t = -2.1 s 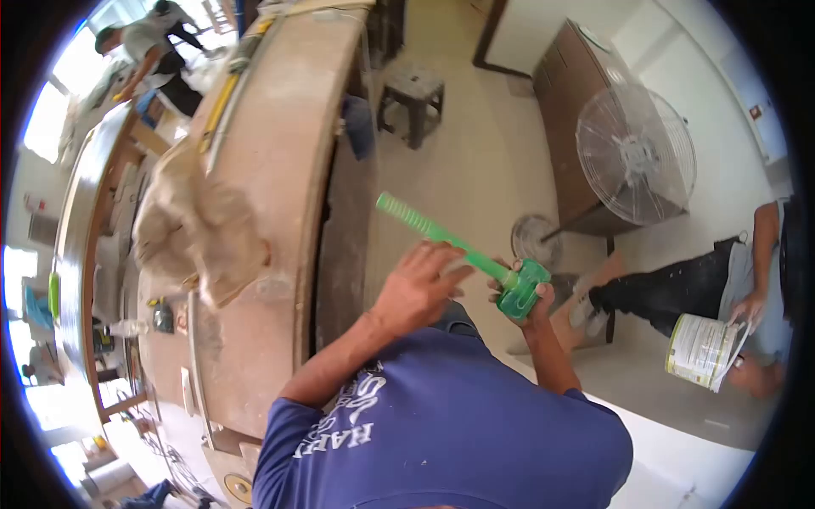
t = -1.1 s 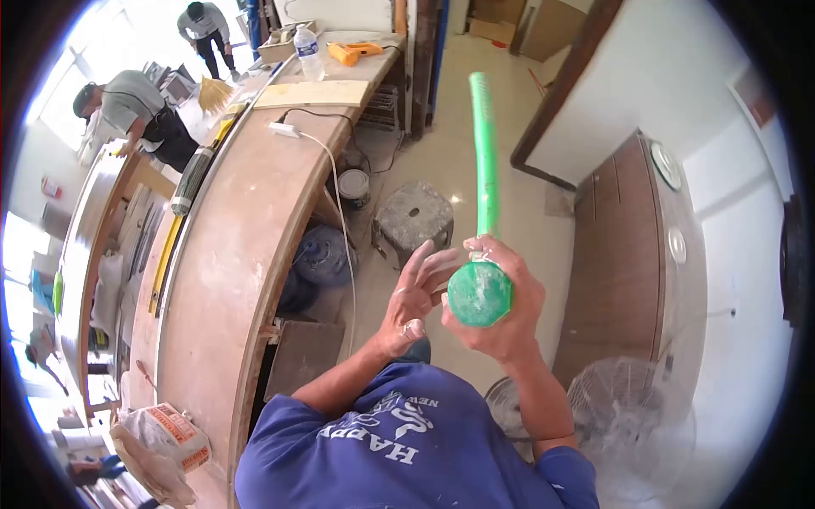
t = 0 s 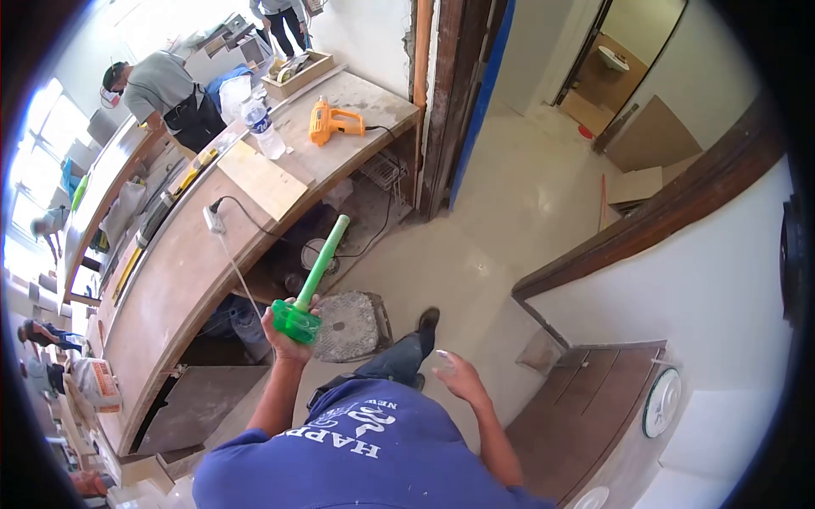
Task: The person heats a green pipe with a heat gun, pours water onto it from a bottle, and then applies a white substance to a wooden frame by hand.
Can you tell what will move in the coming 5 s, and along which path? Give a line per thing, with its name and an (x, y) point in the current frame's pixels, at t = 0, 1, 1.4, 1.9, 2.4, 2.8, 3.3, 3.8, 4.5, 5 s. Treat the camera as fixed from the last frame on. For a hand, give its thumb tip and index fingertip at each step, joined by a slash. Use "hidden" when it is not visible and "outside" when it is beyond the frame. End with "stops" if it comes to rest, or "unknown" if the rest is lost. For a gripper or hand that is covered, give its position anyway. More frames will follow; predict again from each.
green plastic mallet: (307, 293) (379, 112) (363, 109) (371, 111) (361, 99) (290, 140) (274, 170) (292, 147) (331, 151) (340, 146)
orange heat gun: (330, 122) (330, 122) (330, 122) (330, 122) (330, 122) (324, 121) (332, 100) (381, 110) (407, 139) (411, 138)
left hand: (267, 307)/(293, 297) (345, 110)/(368, 115) (327, 115)/(352, 114) (339, 111)/(363, 118) (347, 94)/(360, 103) (273, 157)/(290, 154) (268, 189)/(276, 181) (266, 167)/(286, 160) (296, 164)/(317, 159) (310, 155)/(327, 156)
right hand: (434, 370)/(441, 351) (468, 179)/(467, 177) (397, 130)/(393, 131) (415, 133)/(413, 134) (394, 140)/(390, 135) (327, 129)/(325, 124) (323, 108)/(329, 109) (378, 116)/(374, 111) (419, 146)/(420, 131) (420, 147)/(424, 135)

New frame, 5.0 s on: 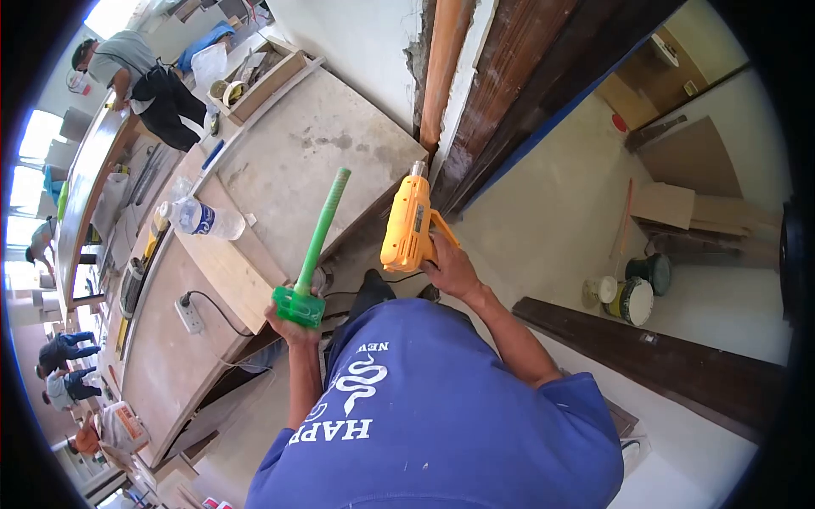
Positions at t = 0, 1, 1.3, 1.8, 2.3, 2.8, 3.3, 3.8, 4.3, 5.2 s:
green plastic mallet: (308, 267) (301, 221) (301, 222) (304, 229) stops
orange heat gun: (410, 225) (395, 178) (391, 175) (398, 181) (391, 175) (390, 171) (388, 169) (384, 168) (401, 170) (387, 162)
left hand: (269, 301)/(292, 285) (261, 234)/(281, 232) (259, 238)/(281, 236) (264, 243)/(285, 242) (265, 247)/(286, 245) (264, 245)/(286, 245) (263, 243)/(284, 244) stops
right hand: (420, 265)/(429, 239) (392, 203)/(404, 187) (388, 198)/(401, 184) (395, 207)/(408, 194) (387, 200)/(403, 189) (385, 195)/(402, 183) (381, 194)/(399, 182) (378, 192)/(396, 181) (388, 192)/(407, 180) (381, 183)/(401, 168)

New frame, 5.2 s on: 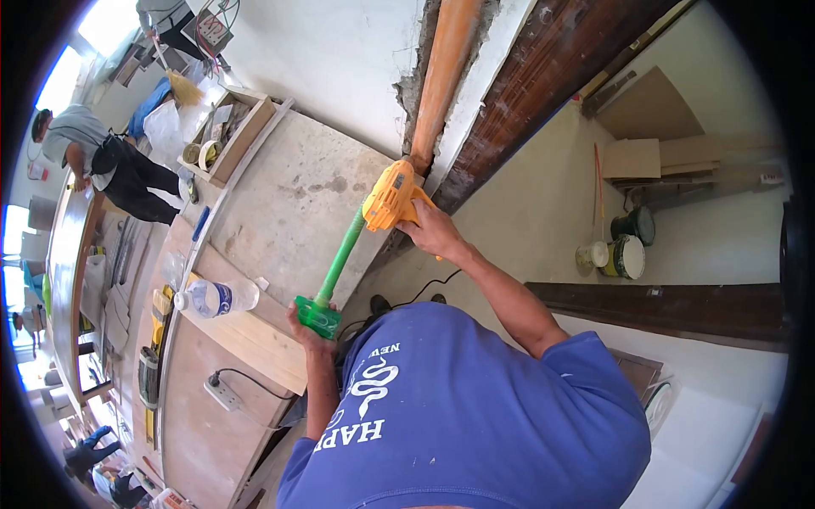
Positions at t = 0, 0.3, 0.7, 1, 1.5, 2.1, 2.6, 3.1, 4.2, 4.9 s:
green plastic mallet: (330, 282) (331, 281) (332, 278) (332, 279) (333, 279) (336, 267) (335, 271) (336, 271) (337, 270) (339, 244)
orange heat gun: (391, 197) (391, 197) (391, 201) (389, 201) (397, 205) (412, 211) (412, 210) (415, 213) (414, 208) (400, 206)
left hand: (290, 303)/(311, 298) (290, 303)/(311, 298) (291, 301)/(313, 296) (291, 302)/(313, 296) (293, 301)/(314, 296) (295, 287)/(317, 281) (295, 290)/(317, 286) (297, 290)/(317, 288) (301, 289)/(317, 286) (303, 261)/(318, 259)
right hand: (398, 223)/(411, 203) (400, 223)/(411, 201) (400, 229)/(413, 211) (399, 229)/(411, 209) (406, 234)/(419, 220) (423, 241)/(435, 228) (423, 242)/(435, 227) (423, 242)/(437, 230) (426, 241)/(437, 221) (411, 237)/(424, 221)

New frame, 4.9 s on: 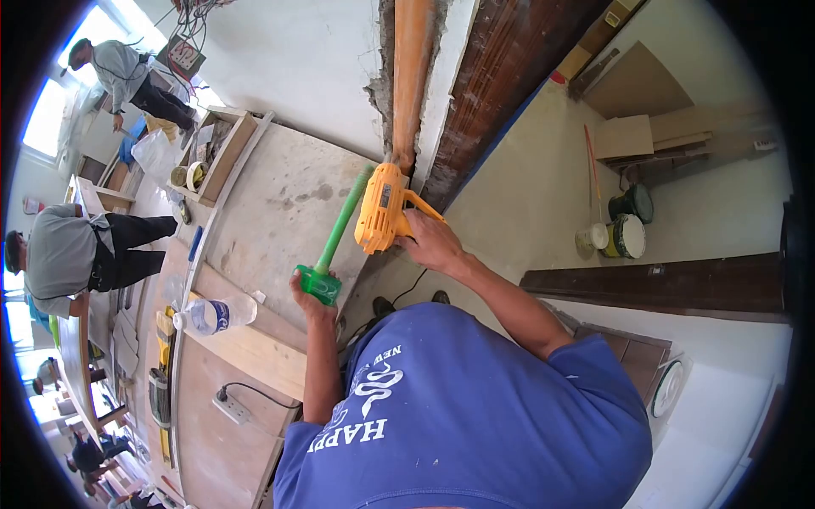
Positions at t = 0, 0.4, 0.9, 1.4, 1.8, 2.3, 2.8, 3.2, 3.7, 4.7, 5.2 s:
orange heat gun: (383, 209) (377, 208) (379, 207) (389, 212) (380, 205) (375, 203) stops
left hand: (294, 272)/(310, 268) (289, 282)/(304, 278) (290, 280)/(306, 276) (292, 278)/(307, 273) (294, 271)/(310, 268) (291, 279)/(306, 275) (293, 273)/(310, 270) (297, 264)/(313, 263) (301, 255)/(317, 253) (292, 260)/(310, 259) (306, 245)/(323, 243)
right hand: (397, 239)/(409, 221) (392, 236)/(403, 220) (392, 234)/(403, 219) (402, 240)/(412, 225) (395, 233)/(406, 218) (393, 234)/(403, 215) (392, 238)/(401, 220) (387, 237)/(398, 219) stops

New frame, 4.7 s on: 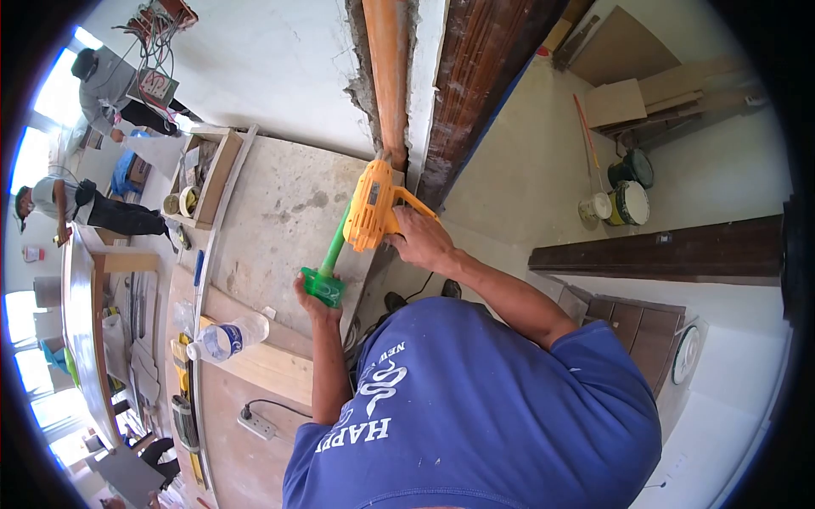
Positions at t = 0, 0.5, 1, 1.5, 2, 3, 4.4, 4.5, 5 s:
green plastic mallet: (331, 260) (335, 255) (334, 251) (336, 243) (335, 245) (330, 260) (361, 245) stops
orange heat gun: (372, 206) (367, 210) (386, 214) (390, 213) (384, 210) (355, 242) (271, 291) (268, 288) (264, 280)
left hand: (296, 274)/(314, 270) (308, 256)/(325, 252) (298, 272)/(315, 269) (302, 264)/(319, 260) (300, 264)/(317, 261) (308, 257)/(328, 243) (332, 273)/(360, 261) stops
right hand: (389, 239)/(398, 218) (386, 244)/(393, 218) (402, 244)/(410, 226) (408, 242)/(416, 222) (403, 240)/(409, 218) (388, 272)/(376, 237) (292, 293)/(285, 283) (290, 292)/(284, 281) (287, 287)/(280, 275)

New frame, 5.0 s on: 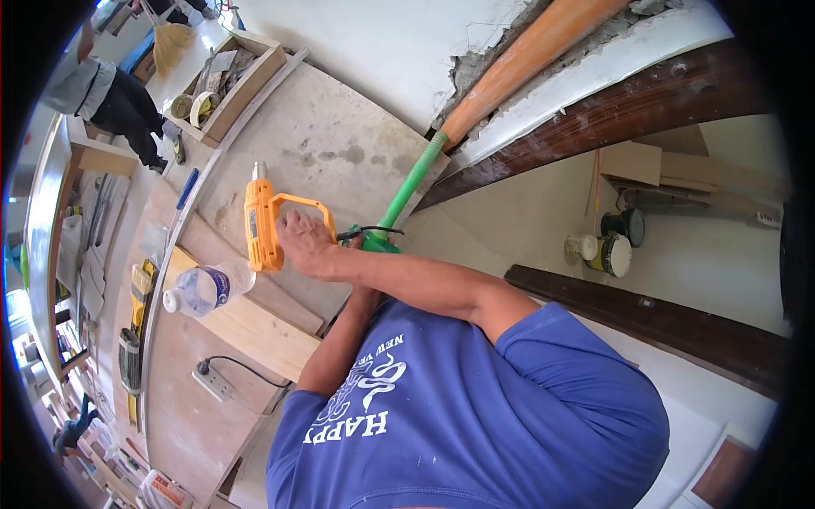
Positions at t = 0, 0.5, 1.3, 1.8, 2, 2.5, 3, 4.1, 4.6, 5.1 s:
left hand: (349, 239)/(380, 235) (364, 232)/(379, 231) (364, 230)/(385, 230) (369, 228)/(373, 226) (369, 229)/(373, 227) (368, 233)/(373, 233) (373, 229)/(378, 230) (378, 232)/(382, 235) (368, 238)/(375, 238) (372, 227)/(377, 229)
right hand: (294, 241)/(289, 225) (296, 240)/(291, 224) (296, 244)/(291, 224) (420, 181)/(432, 174) (404, 184)/(415, 182) (401, 194)/(415, 190) (404, 191)/(420, 188) (409, 195)/(422, 191) (401, 198)/(413, 195) (402, 190)/(414, 187)

